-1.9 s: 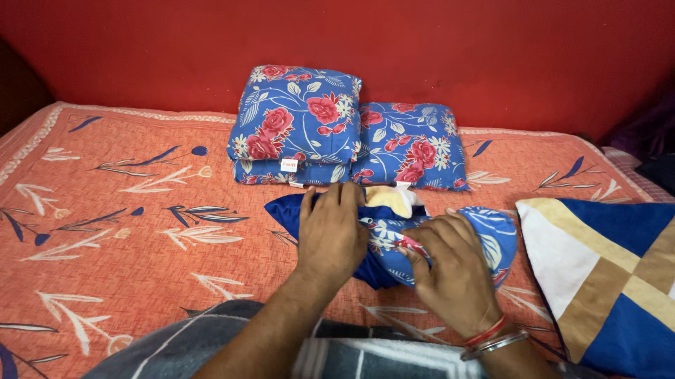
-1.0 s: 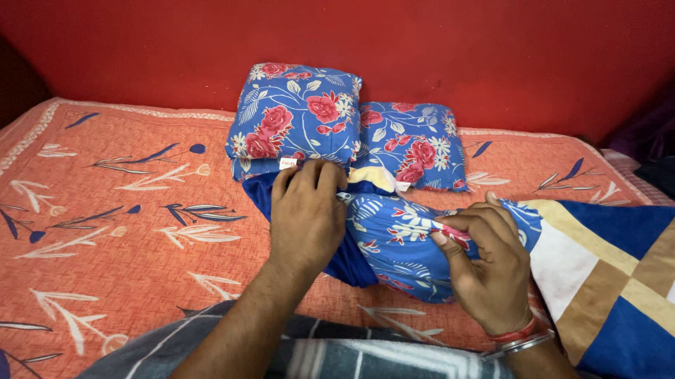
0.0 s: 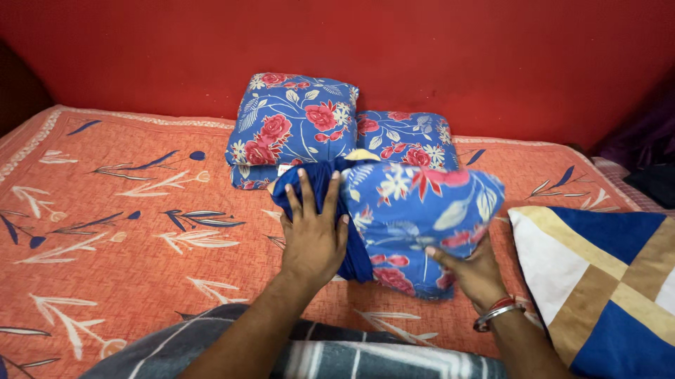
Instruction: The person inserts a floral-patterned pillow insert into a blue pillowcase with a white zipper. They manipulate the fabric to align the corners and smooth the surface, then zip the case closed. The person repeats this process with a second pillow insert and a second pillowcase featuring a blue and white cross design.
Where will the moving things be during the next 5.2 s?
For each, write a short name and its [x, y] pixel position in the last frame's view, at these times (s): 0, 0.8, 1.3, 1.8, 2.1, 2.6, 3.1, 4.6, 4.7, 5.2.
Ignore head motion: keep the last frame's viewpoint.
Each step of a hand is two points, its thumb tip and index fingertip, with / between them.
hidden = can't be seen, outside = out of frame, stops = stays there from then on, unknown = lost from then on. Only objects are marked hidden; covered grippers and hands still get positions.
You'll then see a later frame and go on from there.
blue floral pillow insert: [413, 224] [430, 233] [420, 215] [410, 232] [421, 241] [418, 245] [411, 241] [393, 294] [397, 283] [403, 226]
blue zippered pillowcase: [322, 211] [353, 211] [331, 203] [315, 225] [326, 234] [326, 236] [319, 233] [297, 271] [296, 263] [301, 197]
left hand: [348, 217]/[335, 173] [365, 264]/[333, 236] [341, 218]/[323, 209] [353, 218]/[334, 211] [370, 235]/[353, 225] [360, 239]/[346, 217] [338, 222]/[324, 203] [340, 239]/[335, 223] [338, 225]/[334, 211] [346, 220]/[322, 183]
right hand: [428, 250]/[444, 233] [469, 228]/[467, 215] [483, 216]/[484, 219] [405, 252]/[422, 209] [383, 261]/[390, 219] [394, 255]/[394, 230] [411, 247]/[409, 225] [439, 261]/[443, 253] [451, 256]/[457, 240] [463, 236]/[465, 204]

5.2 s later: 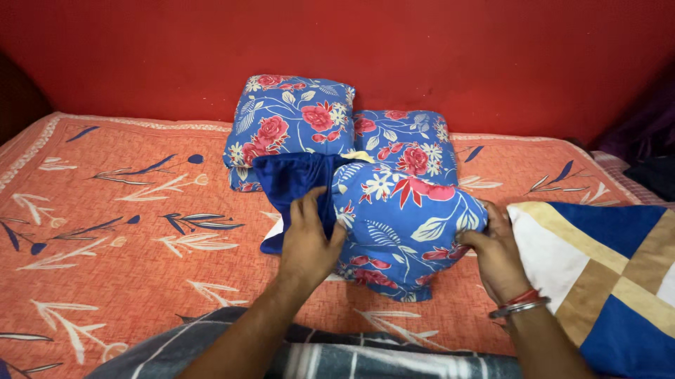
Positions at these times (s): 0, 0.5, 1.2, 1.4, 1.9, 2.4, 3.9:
blue floral pillow insert: [401, 226] [412, 230] [426, 257] [423, 258] [416, 261] [412, 258] [407, 238]
blue zippered pillowcase: [297, 200] [307, 214] [327, 215] [326, 216] [318, 214] [317, 213] [301, 216]
left hand: [343, 223]/[318, 186] [357, 230]/[351, 187] [375, 234]/[370, 195] [369, 230]/[369, 196] [349, 219]/[355, 190] [329, 208]/[334, 184] [320, 213]/[312, 179]
right hand: [461, 235]/[463, 203] [421, 231]/[450, 183] [392, 254]/[408, 210] [388, 259]/[395, 212] [386, 264]/[381, 223] [388, 268]/[378, 224] [434, 235]/[438, 199]

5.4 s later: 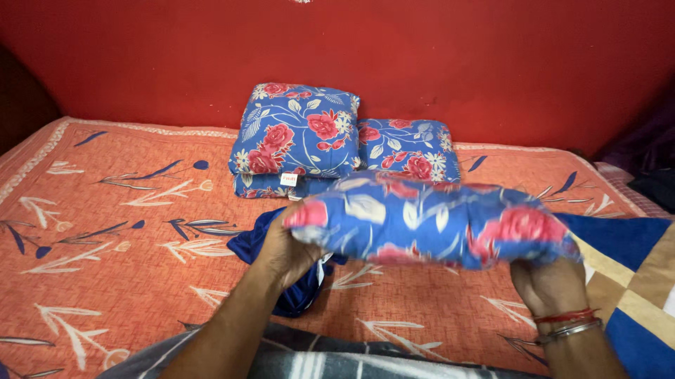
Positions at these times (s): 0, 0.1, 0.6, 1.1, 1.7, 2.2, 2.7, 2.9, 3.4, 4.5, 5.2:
blue floral pillow insert: [427, 221] [420, 228] [389, 251] [393, 253] [404, 266] [404, 254] [468, 190] [471, 187] [446, 109] [423, 146] [423, 146]
blue zippered pillowcase: [285, 261] [285, 261] [285, 261] [285, 261] [285, 261] [285, 261] [285, 261] [285, 261] [285, 261] [285, 261] [317, 251]
left hand: [300, 198]/[333, 196] [314, 222]/[322, 203] [363, 288]/[357, 246] [354, 253]/[320, 228] [349, 252]/[333, 221] [348, 275]/[338, 253] [395, 248]/[373, 199] [402, 227]/[383, 186] [393, 155]/[374, 121] [367, 191]/[348, 159] [304, 281]/[285, 265]
right hand: [529, 223]/[526, 224] [520, 232]/[512, 218] [410, 288]/[417, 255] [430, 275]/[440, 262] [444, 270]/[441, 264] [450, 296]/[444, 272] [509, 249]/[524, 230] [500, 244]/[521, 230] [484, 162]/[508, 134] [435, 175]/[452, 159] [432, 232]/[435, 224]

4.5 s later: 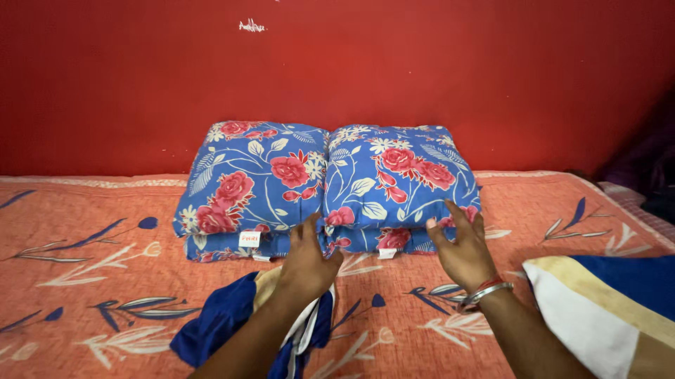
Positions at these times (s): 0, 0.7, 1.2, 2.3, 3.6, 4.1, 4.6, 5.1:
blue zippered pillowcase: [258, 321] [277, 334] [260, 336] outside outside outside outside outside
left hand: [340, 250]/[313, 208] [267, 367]/[245, 340] [259, 351]/[251, 344] outside outside outside outside/[261, 374] outside
right hand: [428, 224]/[448, 200] [431, 320]/[433, 299] [392, 376]/[390, 358] outside outside outside outside outside

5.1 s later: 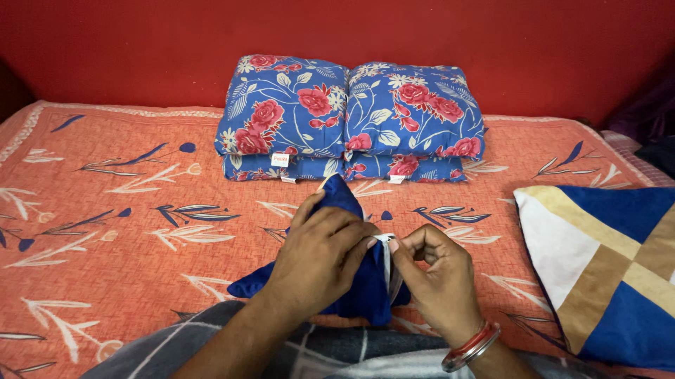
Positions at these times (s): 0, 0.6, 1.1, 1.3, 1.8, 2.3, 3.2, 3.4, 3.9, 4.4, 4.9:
blue zippered pillowcase: [340, 261] [337, 249] [329, 262] [326, 256] [328, 246] [333, 255] [333, 251] [333, 247] [323, 259] [324, 253] [330, 261]
left hand: [367, 246]/[376, 233] [343, 223]/[343, 216] [373, 250]/[370, 244] [374, 247]/[371, 242] [352, 222]/[350, 221] [381, 250]/[371, 241] [375, 258]/[367, 254] [371, 256]/[365, 250] [380, 257]/[368, 257] [381, 252]/[375, 248] [395, 278]/[391, 266]
right hand: [393, 246]/[400, 257] [408, 236]/[417, 249] [390, 251]/[394, 256] [391, 249]/[399, 258] [420, 225]/[430, 239] [397, 242]/[403, 243] [402, 239]/[408, 246] [412, 236]/[418, 242] [397, 249]/[406, 256] [404, 236]/[411, 249] [409, 234]/[411, 208]

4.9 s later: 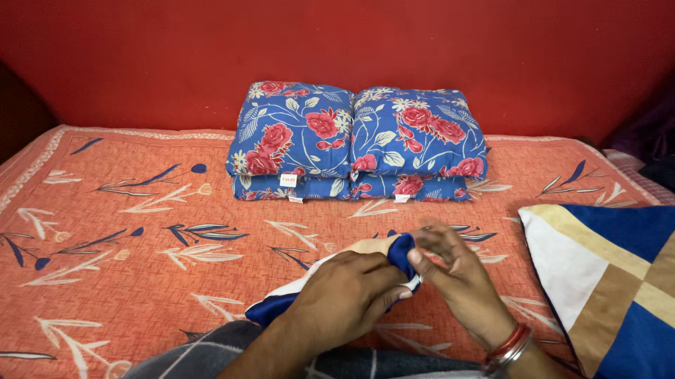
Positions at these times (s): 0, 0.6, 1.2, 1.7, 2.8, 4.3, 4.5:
blue zippered pillowcase: [340, 281] [411, 275] [457, 278] [464, 279] [395, 220] [388, 257] [389, 259]
left hand: [405, 299]/[401, 286] [379, 286]/[361, 229] [351, 292]/[341, 253] [341, 270]/[340, 245] [295, 183]/[291, 177] [302, 230]/[292, 172] [299, 216]/[290, 177]
right hand: [418, 254]/[419, 228] [482, 217]/[485, 225] [543, 199]/[538, 208] [552, 196]/[551, 191] [547, 203]/[545, 197] [481, 240]/[490, 206] [504, 228]/[524, 194]

